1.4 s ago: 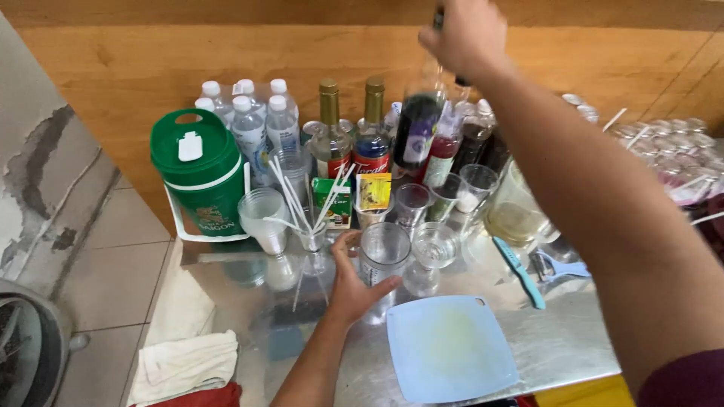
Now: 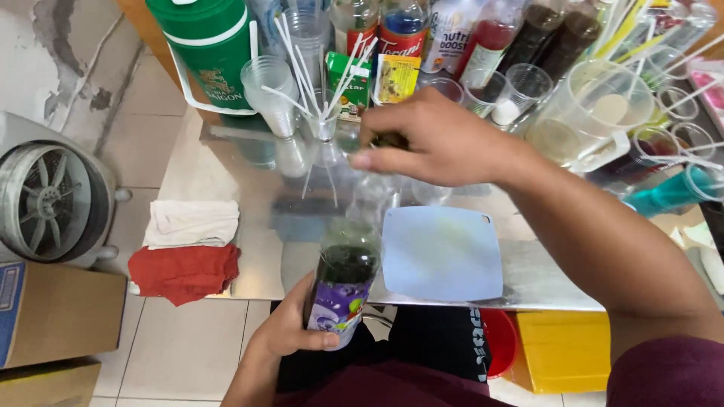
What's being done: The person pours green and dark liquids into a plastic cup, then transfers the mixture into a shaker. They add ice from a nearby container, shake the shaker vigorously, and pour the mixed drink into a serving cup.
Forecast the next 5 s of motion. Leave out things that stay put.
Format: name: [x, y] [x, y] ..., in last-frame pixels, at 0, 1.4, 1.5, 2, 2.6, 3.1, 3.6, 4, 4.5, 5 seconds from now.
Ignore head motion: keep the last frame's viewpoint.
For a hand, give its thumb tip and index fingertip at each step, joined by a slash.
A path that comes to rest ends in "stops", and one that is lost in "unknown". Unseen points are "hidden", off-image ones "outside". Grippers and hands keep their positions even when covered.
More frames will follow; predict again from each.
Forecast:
glass syrup bottle with purple label: [346, 271] [315, 250] [313, 255] [313, 240] [310, 241] [308, 241] [306, 242] [307, 240] [306, 243] [336, 227]
black screw cap: [388, 142] [422, 189] [405, 215] [387, 243] [383, 242] [383, 243] [383, 244] [383, 243] [383, 243] [411, 218]
left hand: [338, 340]/[349, 278] [294, 295]/[310, 261] [293, 299]/[306, 256] [291, 289]/[306, 248] [289, 288]/[302, 248] [287, 287]/[297, 249] [286, 291]/[294, 252] [285, 291]/[295, 248] [285, 296]/[291, 250] [328, 292]/[320, 227]
right hand: [358, 165]/[381, 163] [411, 205]/[383, 175] [395, 229]/[366, 190] [378, 254]/[353, 189] [374, 255]/[350, 190] [374, 255]/[350, 190] [374, 256]/[349, 189] [374, 257]/[349, 190] [374, 257]/[349, 190] [384, 236]/[362, 188]

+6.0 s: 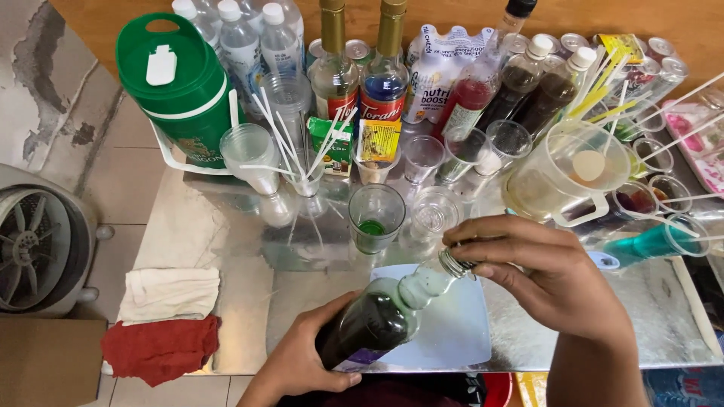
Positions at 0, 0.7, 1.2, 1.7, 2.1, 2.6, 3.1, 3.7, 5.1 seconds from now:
glass syrup bottle with purple label: [379, 320] [392, 310] [393, 315] [401, 318] [400, 318] [468, 267] [448, 50] [427, 96] [427, 96]
black screw cap: [460, 259] [491, 248] [506, 267] [506, 272] [506, 276] [505, 118] outside [451, 5] [451, 5]
plastic bottle of dark brown liquid: [551, 96] [551, 96] [551, 96] [551, 96] [551, 96] [551, 96] [551, 96] [551, 96] [704, 85]
white bottle cap: [583, 58] [583, 58] [583, 58] [583, 58] [583, 58] [583, 58] [583, 58] [583, 58] outside
left hand: [358, 377]/[363, 291] [371, 364]/[371, 280] [367, 371]/[372, 287] [375, 366]/[375, 289] [383, 363]/[365, 296] [402, 344]/[372, 273] [344, 303]/[329, 269] [344, 304]/[331, 273] [363, 310]/[348, 277]
right hand: [480, 269]/[453, 256] [535, 270]/[488, 206] [494, 283]/[481, 260] [497, 269]/[489, 253] [569, 311]/[540, 226] [510, 250]/[495, 211] outside [427, 48]/outside outside

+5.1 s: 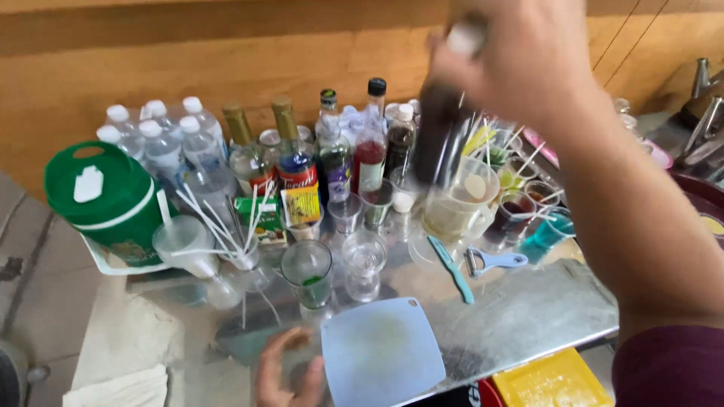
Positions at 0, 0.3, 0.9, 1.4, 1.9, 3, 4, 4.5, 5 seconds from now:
plastic bottle of dark brown liquid: [441, 124] [356, 367] [300, 380] [292, 374] [294, 369] [292, 366] [313, 339] [402, 178] [452, 143]
white bottle cap: [464, 37] [354, 311] [319, 287] [305, 245] [319, 244] [319, 246] [343, 260] [445, 100] [482, 76]
left hand: [319, 356]/[300, 329] [379, 406]/[352, 348] outside/[318, 392] outside/[320, 373] [273, 389]/[322, 373] [267, 388]/[322, 366] [303, 379]/[321, 326] [414, 221]/[386, 179] [464, 171]/[428, 142]
right hand: [428, 66]/[459, 72] [324, 317]/[347, 306] [323, 305]/[289, 268] [314, 256]/[294, 245] [327, 256]/[308, 240] [325, 259]/[307, 242] [353, 276]/[328, 257] [442, 119]/[401, 72] [443, 89]/[473, 87]

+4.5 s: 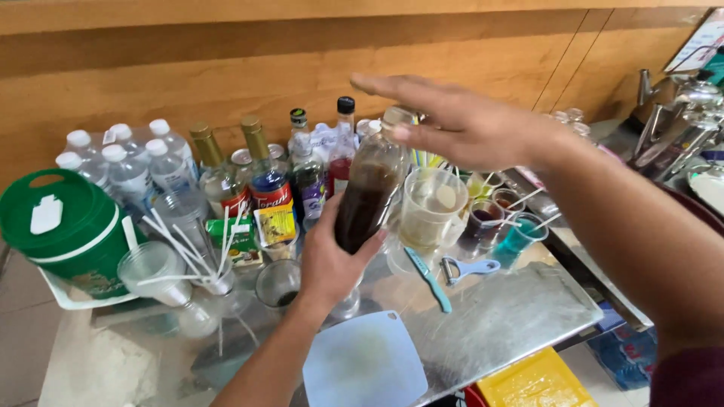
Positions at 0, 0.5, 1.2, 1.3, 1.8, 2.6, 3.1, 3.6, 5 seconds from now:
plastic bottle of dark brown liquid: [370, 192] [416, 156] [410, 131] [408, 136] [401, 162] [402, 155] stops
white bottle cap: [398, 118] [437, 93] [423, 75] [418, 85] [415, 99] [409, 122] stops
clear plastic shaker cup: [279, 287] [279, 287] [279, 287] [279, 287] [279, 287] [265, 260] [303, 303] [307, 294] [305, 289]
clear domed shaker lid: [342, 275] [342, 275] [342, 275] [342, 275] [342, 275] [344, 269] [338, 271] [305, 270] [309, 271]
left hand: [383, 233]/[354, 194] [430, 182]/[395, 156] [270, 314]/[217, 280] [272, 330]/[214, 295] [280, 330]/[241, 305] [278, 274]/[255, 225] [328, 330]/[287, 272] [338, 309]/[288, 251] [341, 296]/[300, 256]
right hand: [399, 135]/[358, 91] [404, 105]/[433, 102] [408, 79]/[421, 81] [402, 89]/[417, 87] [392, 135]/[402, 124] [335, 296]/[354, 232] [340, 314]/[316, 241] [291, 274]/[294, 253] [296, 277]/[290, 259]

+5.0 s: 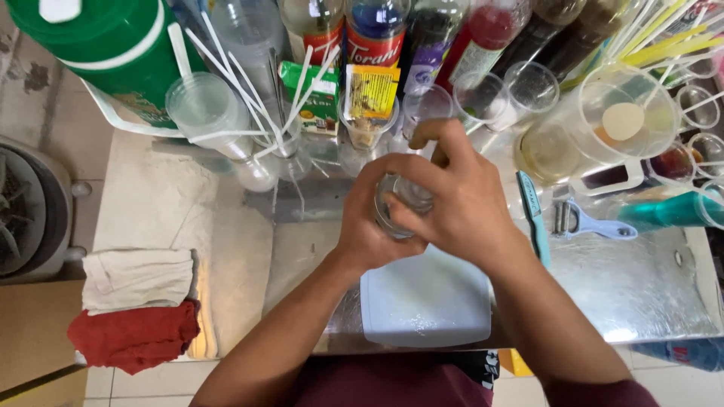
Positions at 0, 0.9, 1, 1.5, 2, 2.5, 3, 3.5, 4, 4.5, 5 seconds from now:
clear plastic shaker cup: [398, 210] [558, 179] [566, 159] [602, 158] [548, 201] [514, 196] [583, 172] [439, 259] [544, 188] [484, 220] [506, 189]
clear domed shaker lid: [412, 190] [715, 186] [710, 175] [712, 196] [692, 184] [630, 185] [683, 209] [531, 209] [670, 198] [602, 185] [620, 187]
left hand: [436, 228]/[401, 161] [365, 233]/[355, 157] [355, 228]/[354, 175] [338, 229]/[337, 200] [349, 245]/[342, 215] [352, 248]/[344, 217] [349, 245]/[343, 216] stops
right hand: [389, 189]/[388, 163] [656, 191]/[678, 141] [603, 184]/[626, 148] [675, 189]/[630, 156] [662, 209]/[653, 152] [629, 219]/[632, 176] [601, 204]/[603, 181] [536, 240]/[541, 171] [623, 228]/[630, 164] [543, 223]/[593, 163] [603, 214]/[590, 178]

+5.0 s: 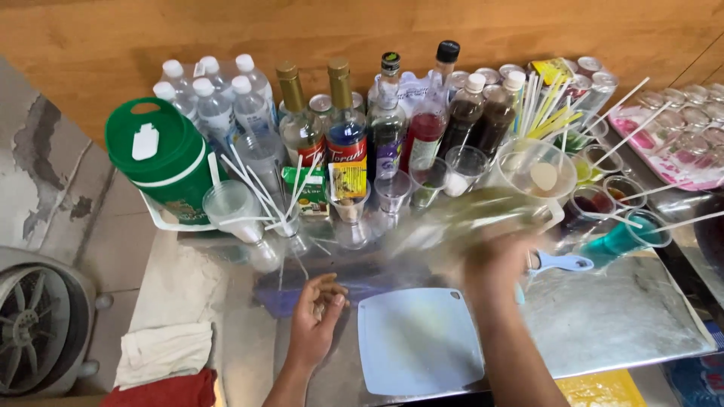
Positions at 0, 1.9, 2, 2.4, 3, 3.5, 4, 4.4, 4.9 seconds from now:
clear plastic shaker cup: [452, 230] [438, 242] [424, 263] [452, 240] [394, 306] outside outside outside outside
clear domed shaker lid: [523, 213] [500, 205] [476, 207] [510, 206] [433, 296] outside outside outside outside
left hand: [340, 297]/[336, 278] [344, 296]/[342, 278] [344, 297]/[342, 281] [343, 298]/[342, 280] [413, 348]/[378, 272] outside outside outside outside
right hand: [521, 235]/[510, 212] [490, 239]/[501, 216] [470, 230]/[484, 190] [487, 225]/[499, 197] [403, 339]/[475, 284] outside outside outside outside

